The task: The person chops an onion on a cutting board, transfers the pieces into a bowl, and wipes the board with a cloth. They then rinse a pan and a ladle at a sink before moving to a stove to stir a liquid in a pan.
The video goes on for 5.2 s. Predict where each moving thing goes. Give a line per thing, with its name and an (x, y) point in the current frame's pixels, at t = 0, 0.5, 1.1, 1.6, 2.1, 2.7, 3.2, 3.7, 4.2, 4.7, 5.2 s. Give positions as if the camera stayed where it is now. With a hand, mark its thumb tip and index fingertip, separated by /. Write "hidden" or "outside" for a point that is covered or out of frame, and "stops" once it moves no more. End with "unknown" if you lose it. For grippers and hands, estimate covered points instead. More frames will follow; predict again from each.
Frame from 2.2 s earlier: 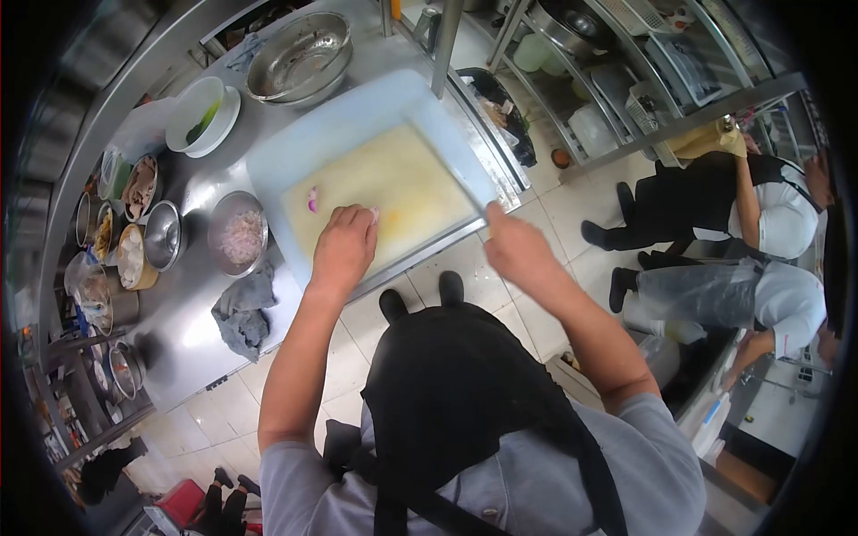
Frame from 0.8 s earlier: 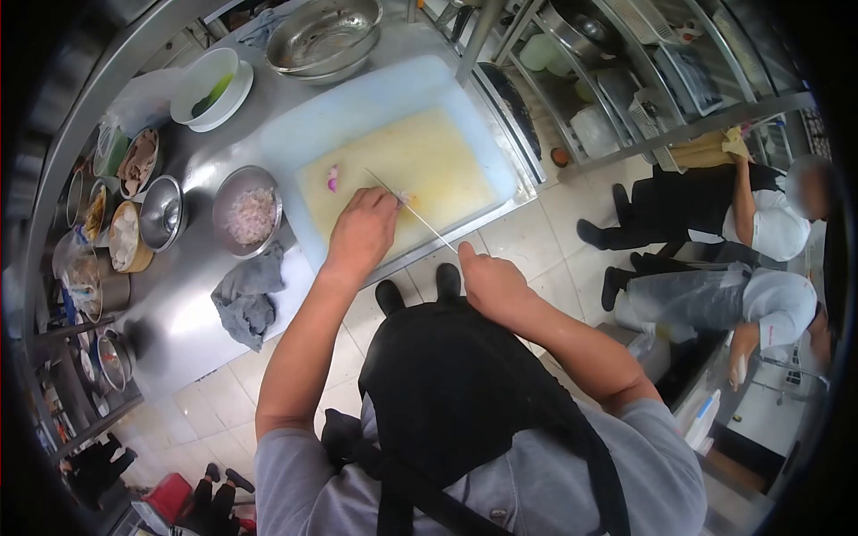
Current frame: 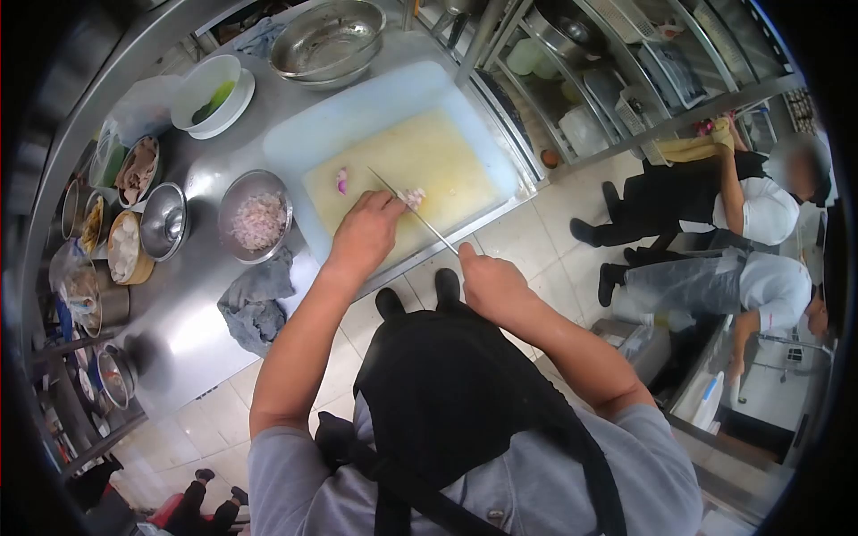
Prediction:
yellow-handled knife: (445, 243) (441, 243) (442, 248) (439, 250) (439, 250) (439, 248) (457, 235) (330, 196) (376, 163) (501, 237) (460, 240)
left hand: (393, 215)/(400, 208) (395, 216)/(394, 210) (388, 218)/(388, 215) (388, 216)/(387, 213) (384, 218)/(387, 212) (384, 218)/(383, 215) (381, 219)/(377, 216) (297, 252)/(268, 213) (248, 228)/(229, 210) (386, 240)/(365, 207) (404, 212)/(387, 184)
right hand: (479, 277)/(475, 264) (473, 278)/(471, 262) (469, 285)/(469, 268) (465, 285)/(466, 269) (469, 284)/(467, 268) (474, 285)/(468, 266) (494, 270)/(485, 252) (383, 195)/(362, 177) (430, 175)/(412, 155) (533, 275)/(523, 259) (493, 267)/(480, 252)

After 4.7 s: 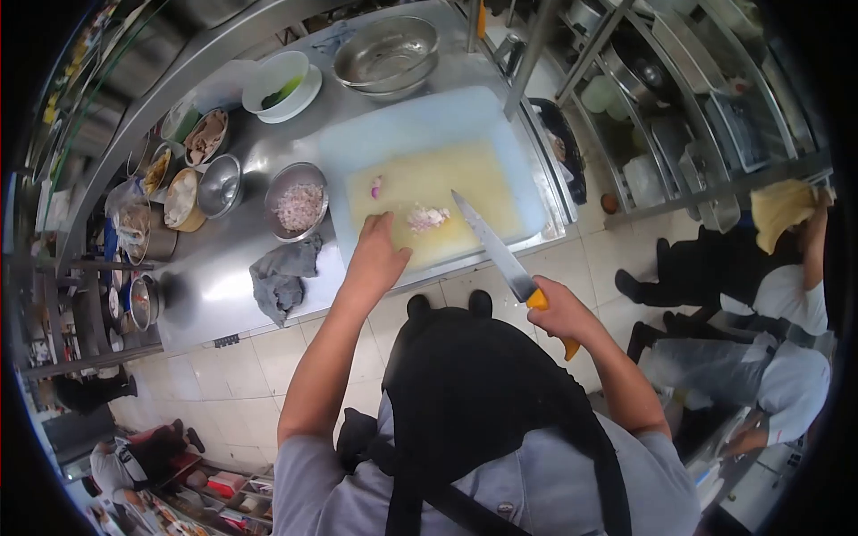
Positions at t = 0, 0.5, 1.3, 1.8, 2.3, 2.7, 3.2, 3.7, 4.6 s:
yellow-handled knife: (512, 271) (472, 264) (370, 234) (348, 230) (356, 196) (362, 194) (529, 293) (468, 287) (429, 255)
red onion piece: (426, 218) (422, 216) (306, 204) hidden hidden hidden hidden hidden hidden
left hand: (403, 248)/(391, 215) (426, 227)/(416, 198) (307, 210)/(297, 191) (289, 182)/(262, 171) (260, 207)/(258, 199) (286, 222)/(283, 199) (395, 234)/(395, 210) (411, 237)/(410, 221) (285, 200)/(281, 200)
right hand: (533, 314)/(530, 297) (496, 298)/(491, 280) (397, 260)/(396, 242) (373, 253)/(371, 242) (400, 214)/(386, 197) (411, 213)/(400, 196) (543, 339)/(546, 297) (493, 323)/(481, 282) (459, 299)/(442, 253)

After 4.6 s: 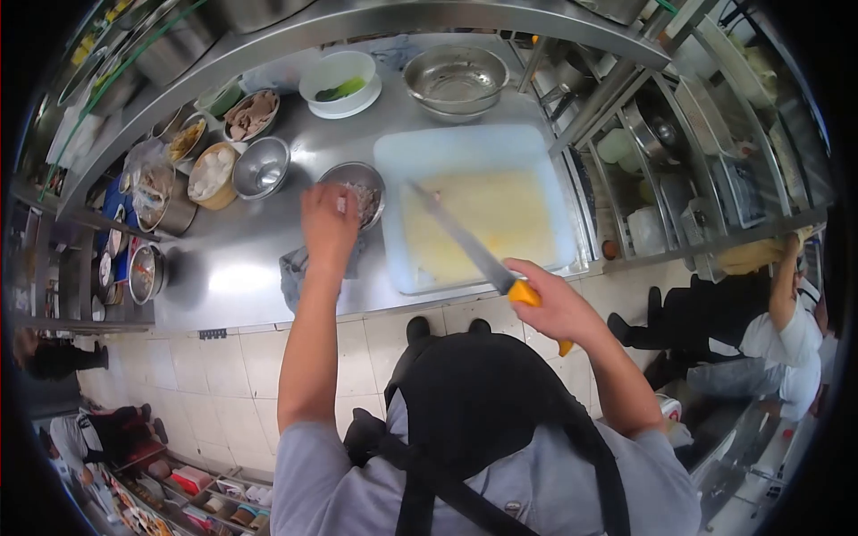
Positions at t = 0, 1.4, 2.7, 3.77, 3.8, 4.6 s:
yellow-handled knife: (492, 269) (512, 269) (508, 270) (510, 272) (511, 272) (525, 262)
red onion piece: (436, 196) (472, 231) (479, 224) stops
left hand: (349, 194)/(344, 193) (464, 234)/(475, 229) (465, 234)/(471, 228) (466, 233)/(469, 228) (466, 233)/(469, 228) (472, 229)/(481, 220)
right hand: (516, 312)/(502, 270) (537, 309)/(535, 294) (530, 309)/(530, 294) (536, 309)/(534, 294) (535, 308)/(534, 293) (539, 298)/(543, 281)

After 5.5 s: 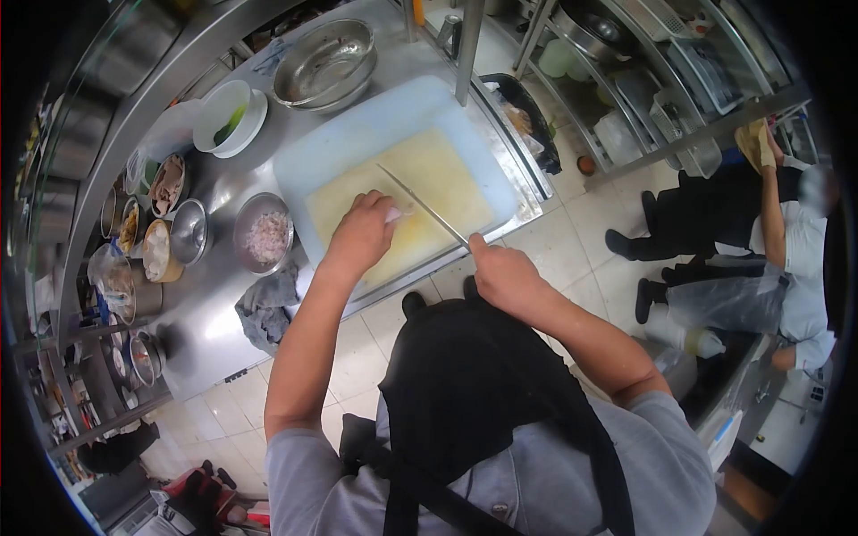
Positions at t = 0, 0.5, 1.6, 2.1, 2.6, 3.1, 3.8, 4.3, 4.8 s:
yellow-handled knife: (454, 233) (448, 240) (434, 257) stops
left hand: (391, 225)/(392, 206) (384, 224)/(385, 211) (385, 227)/(392, 217) (385, 226)/(387, 223) (384, 230)/(384, 226) (383, 227)/(383, 224) (379, 232)/(380, 227) stops
right hand: (489, 271)/(482, 251) (487, 277)/(482, 259) (465, 301)/(460, 285) (457, 297)/(457, 282) (462, 300)/(460, 283) (468, 295)/(463, 282) (475, 291)/(467, 275) (476, 285)/(466, 271) (476, 281)/(466, 268)

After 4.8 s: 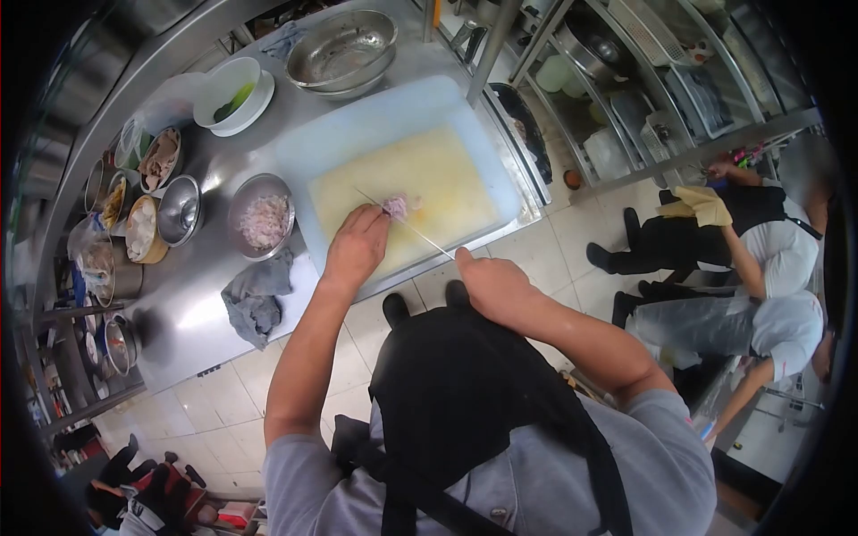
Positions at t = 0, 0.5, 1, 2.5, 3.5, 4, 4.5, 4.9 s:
yellow-handled knife: (441, 251) (440, 246) (442, 243) (444, 243) (442, 248) (433, 240) (354, 193) (369, 185)
left hand: (383, 227)/(385, 220) (380, 232)/(383, 223) (378, 230)/(380, 223) (374, 231)/(375, 231) (375, 238)/(375, 236) (371, 239)/(369, 237) (319, 251)/(299, 209) (267, 235)/(247, 212)
right hand: (481, 277)/(471, 264) (481, 274)/(471, 256) (485, 267)/(474, 252) (488, 261)/(476, 249) (486, 268)/(473, 254) (477, 257)/(467, 246) (408, 190)/(394, 178) (422, 194)/(406, 176)

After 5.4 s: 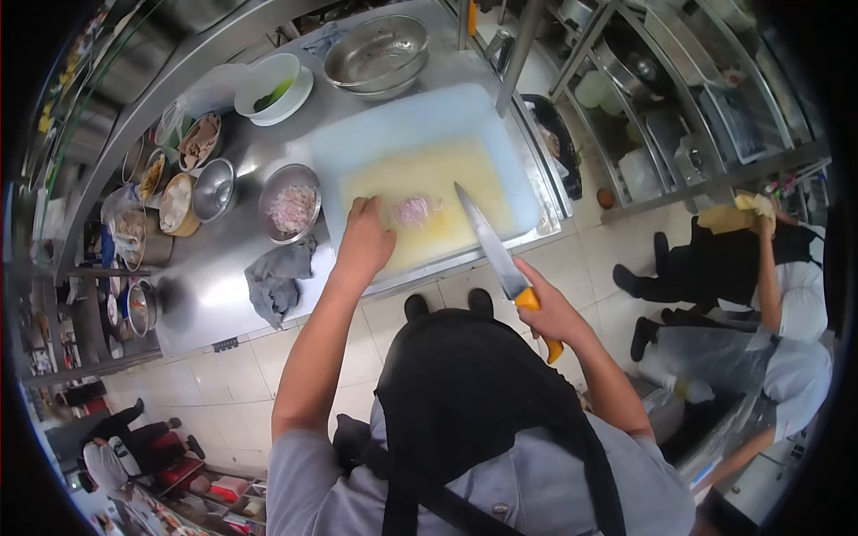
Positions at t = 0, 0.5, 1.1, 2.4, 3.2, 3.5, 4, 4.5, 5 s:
yellow-handled knife: (505, 268) (459, 266) (356, 244) (473, 259) (354, 250) (377, 239) (409, 217) (401, 185) (374, 197)
steel bowl of chopped onion: (290, 204) (290, 204) (290, 204) (290, 204) (290, 204) (290, 204) (270, 210) (242, 266) (157, 288)
red onion piece: (413, 210) (409, 212) (311, 199) hidden hidden hidden hidden hidden hidden
left hand: (384, 232)/(378, 201) (409, 222)/(399, 189) (302, 210)/(292, 190) (367, 210)/(374, 192) (308, 210)/(309, 199) (261, 213)/(256, 207) (253, 227)/(255, 224) (232, 290)/(236, 285) (270, 286)/(266, 275)
right hand: (526, 312)/(519, 264) (485, 299)/(467, 250) (397, 268)/(368, 219) (499, 290)/(479, 243) (397, 273)/(368, 222) (428, 273)/(398, 225) (444, 244)/(433, 200) (447, 209)/(434, 183) (332, 234)/(340, 228)

